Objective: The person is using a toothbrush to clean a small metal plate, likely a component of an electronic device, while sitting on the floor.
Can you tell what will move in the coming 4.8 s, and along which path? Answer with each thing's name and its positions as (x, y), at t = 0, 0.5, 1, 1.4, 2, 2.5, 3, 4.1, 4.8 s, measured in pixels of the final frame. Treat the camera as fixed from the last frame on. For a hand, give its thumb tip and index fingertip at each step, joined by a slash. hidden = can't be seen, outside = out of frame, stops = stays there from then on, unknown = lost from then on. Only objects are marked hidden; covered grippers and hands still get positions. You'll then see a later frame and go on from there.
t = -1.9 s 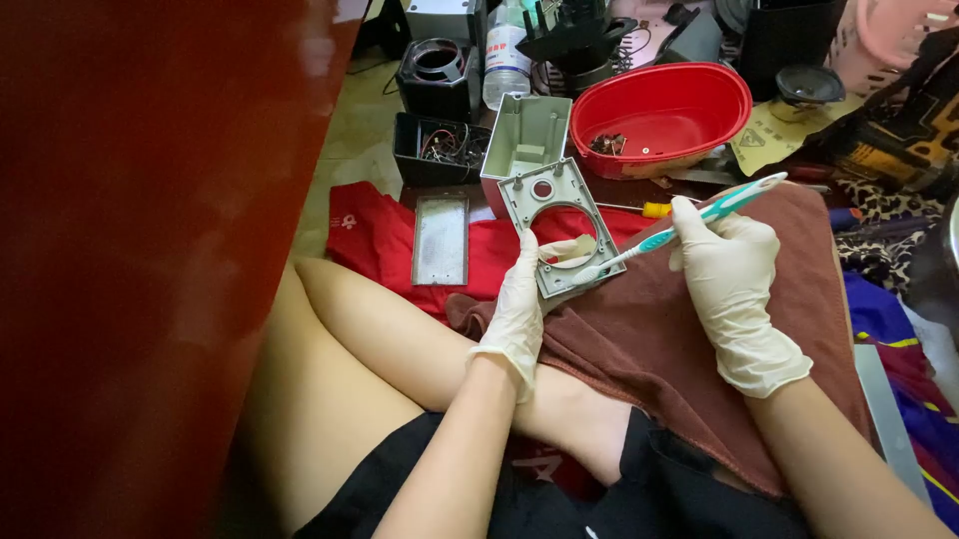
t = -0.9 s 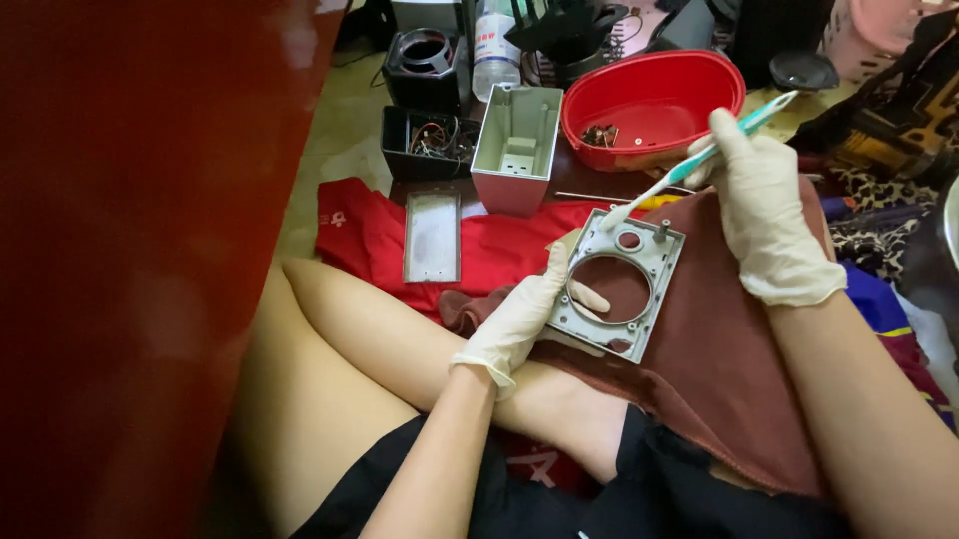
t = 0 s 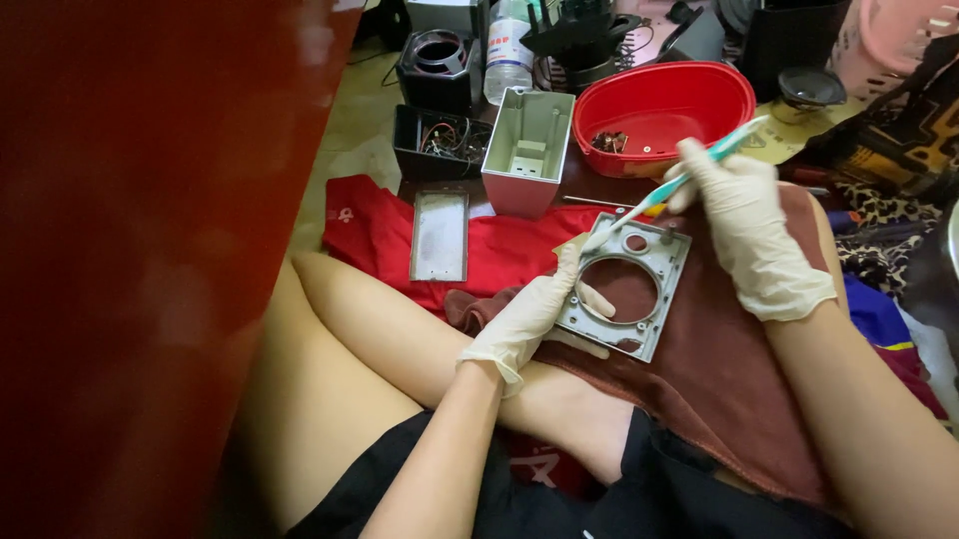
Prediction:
teal and white toothbrush: (674, 184) (667, 186) (665, 187) (680, 180) (656, 194) (672, 183) (682, 179) (672, 185) (717, 146)
left hand: (584, 244)/(602, 300) (584, 249)/(601, 314) (608, 298)/(613, 304) stops
right hand: (690, 146)/(677, 173) (681, 147)/(669, 177) (679, 151)/(665, 177) (694, 137)/(678, 179) (662, 151)/(658, 203) (690, 146)/(678, 188) (705, 143)/(693, 179) (692, 151)/(681, 176) (751, 115)/(733, 128)

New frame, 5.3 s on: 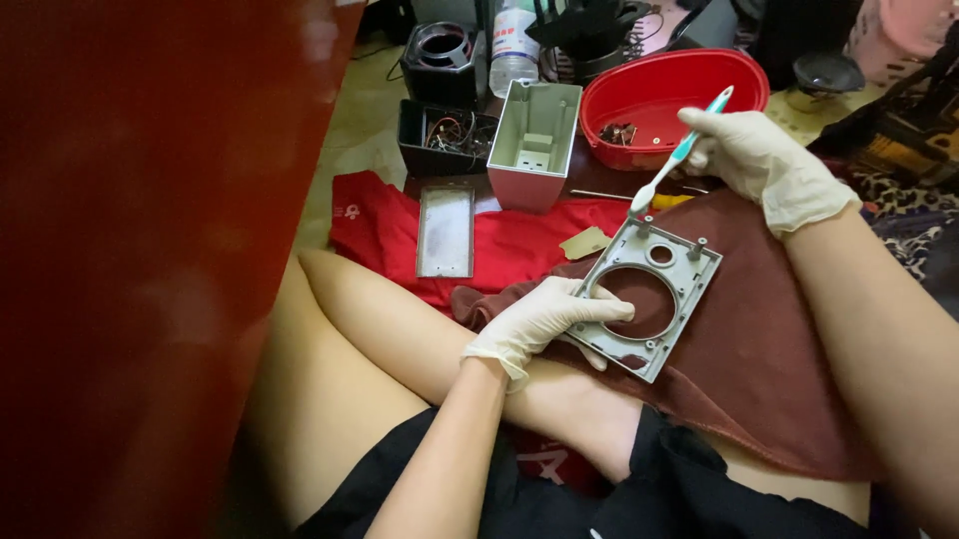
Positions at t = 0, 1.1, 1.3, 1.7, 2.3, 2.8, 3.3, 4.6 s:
teal and white toothbrush: (682, 151) (662, 170) (687, 143) (675, 157) (663, 173) (663, 170) (654, 177) (653, 179)
right hand: (687, 113)/(687, 135) (663, 140)/(673, 161) (700, 108)/(700, 132) (676, 126)/(676, 141) (662, 142)/(668, 166) (664, 141)/(656, 160) (640, 151)/(650, 168) (651, 157)/(651, 172)

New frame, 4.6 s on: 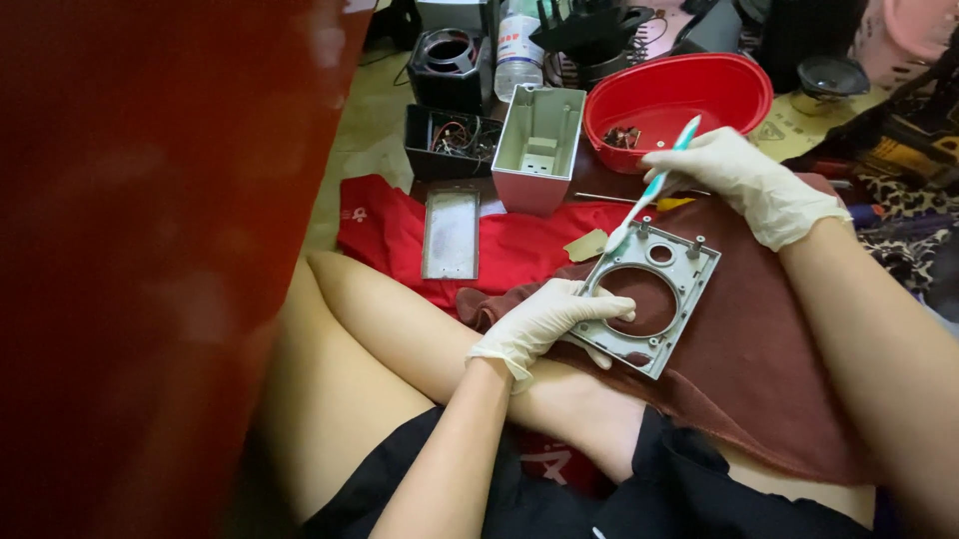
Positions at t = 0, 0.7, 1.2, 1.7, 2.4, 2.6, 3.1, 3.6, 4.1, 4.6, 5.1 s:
teal and white toothbrush: (656, 183) (666, 169) (656, 182) (650, 188) (659, 173) (665, 169) (658, 178) (653, 181) (705, 139) (694, 157) (688, 144)
right hand: (654, 161)/(655, 177) (663, 140)/(666, 160) (643, 153)/(655, 178) (640, 166)/(657, 183) (655, 141)/(663, 164) (657, 143)/(665, 162) (652, 149)/(660, 170) (649, 150)/(658, 173) (729, 90)/(715, 119) (698, 112)/(696, 123) (707, 100)/(696, 123)

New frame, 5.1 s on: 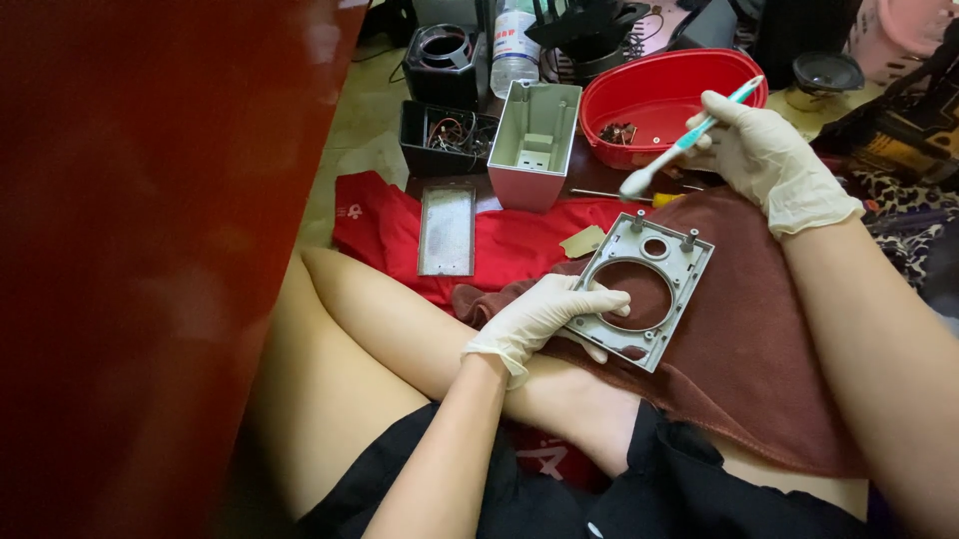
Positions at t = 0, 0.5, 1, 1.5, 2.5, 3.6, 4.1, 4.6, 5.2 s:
teal and white toothbrush: (691, 136) (694, 138) (697, 145) (694, 136) (693, 142) (679, 146) (679, 145) (682, 149) (677, 153)
right hand: (710, 91)/(699, 115) (715, 95)/(709, 103) (709, 99)/(702, 105) (715, 93)/(706, 114) (707, 99)/(701, 116) (696, 105)/(685, 129) (694, 107)/(684, 126) (695, 106)/(684, 131) (689, 111)/(683, 134)

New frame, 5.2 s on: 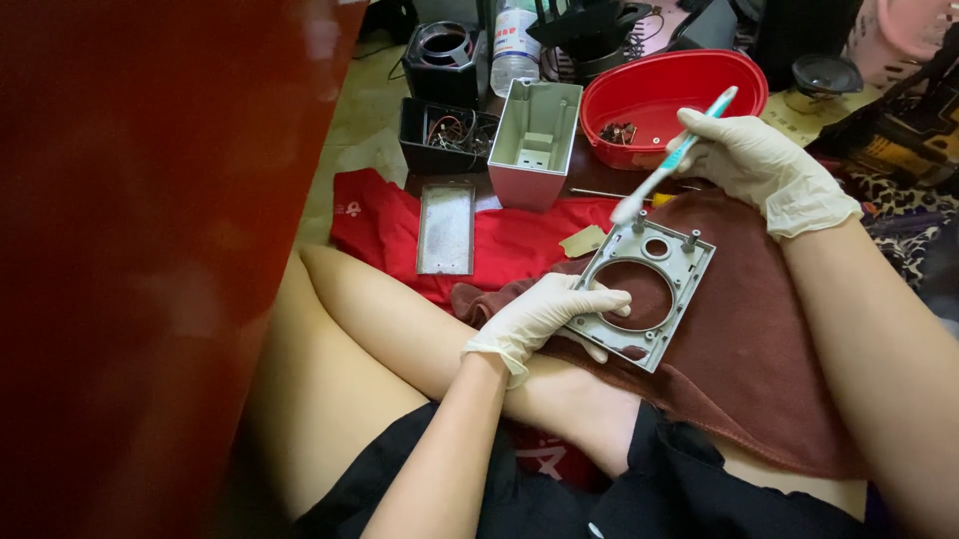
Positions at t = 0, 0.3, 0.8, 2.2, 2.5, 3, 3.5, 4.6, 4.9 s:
gray metal plate with round cutouts: (637, 290) (637, 290) (636, 291) (573, 219) (594, 237) (601, 243) stops
teal and white toothbrush: (676, 154) (683, 156) (686, 156) (697, 107) (673, 138) (682, 141) (691, 162) (656, 135) (679, 143)
left hand: (621, 297)/(616, 312) (621, 297)/(619, 310) (622, 297)/(615, 312) (570, 237)/(577, 249) (586, 252)/(592, 264) (595, 259)/(597, 269) stops
right hand: (688, 113)/(682, 135) (688, 112)/(686, 129) (694, 110)/(690, 122) (740, 77)/(710, 91) (703, 107)/(677, 128) (703, 102)/(683, 126) (674, 160)/(675, 151) (645, 97)/(644, 128) (682, 119)/(678, 133)

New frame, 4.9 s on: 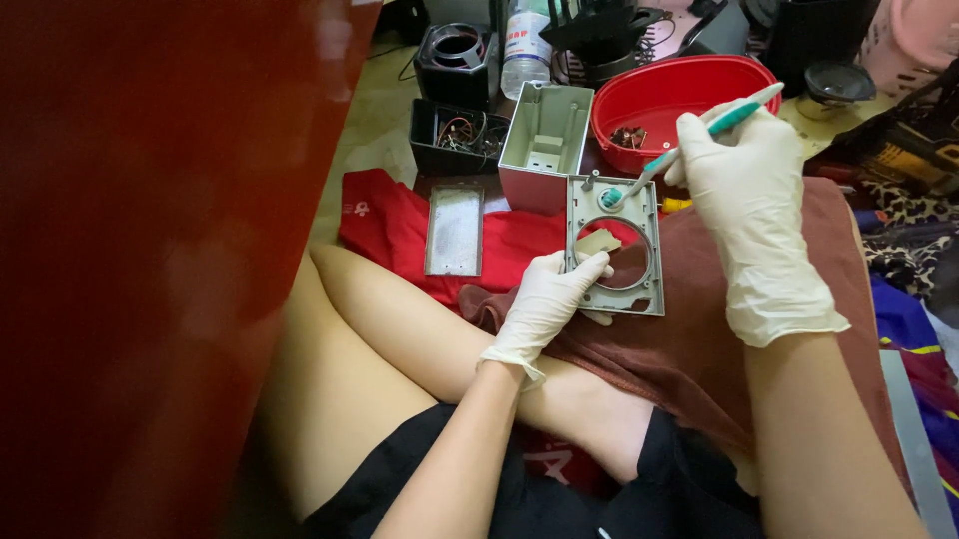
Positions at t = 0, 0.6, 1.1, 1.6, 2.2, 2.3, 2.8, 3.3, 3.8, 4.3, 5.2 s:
teal and white toothbrush: (689, 145) (680, 145) (678, 136) (685, 139) (692, 135) (693, 134) (709, 131) (691, 146) (685, 145) (680, 150) (679, 150)
right hand: (693, 121)/(688, 135) (682, 130)/(687, 128) (683, 117)/(678, 106) (694, 115)/(688, 98) (707, 115)/(707, 107) (711, 113)/(712, 99) (729, 89)/(734, 96) (697, 112)/(710, 125) (689, 113)/(703, 120) (682, 124)/(694, 138) (683, 126)/(690, 136)

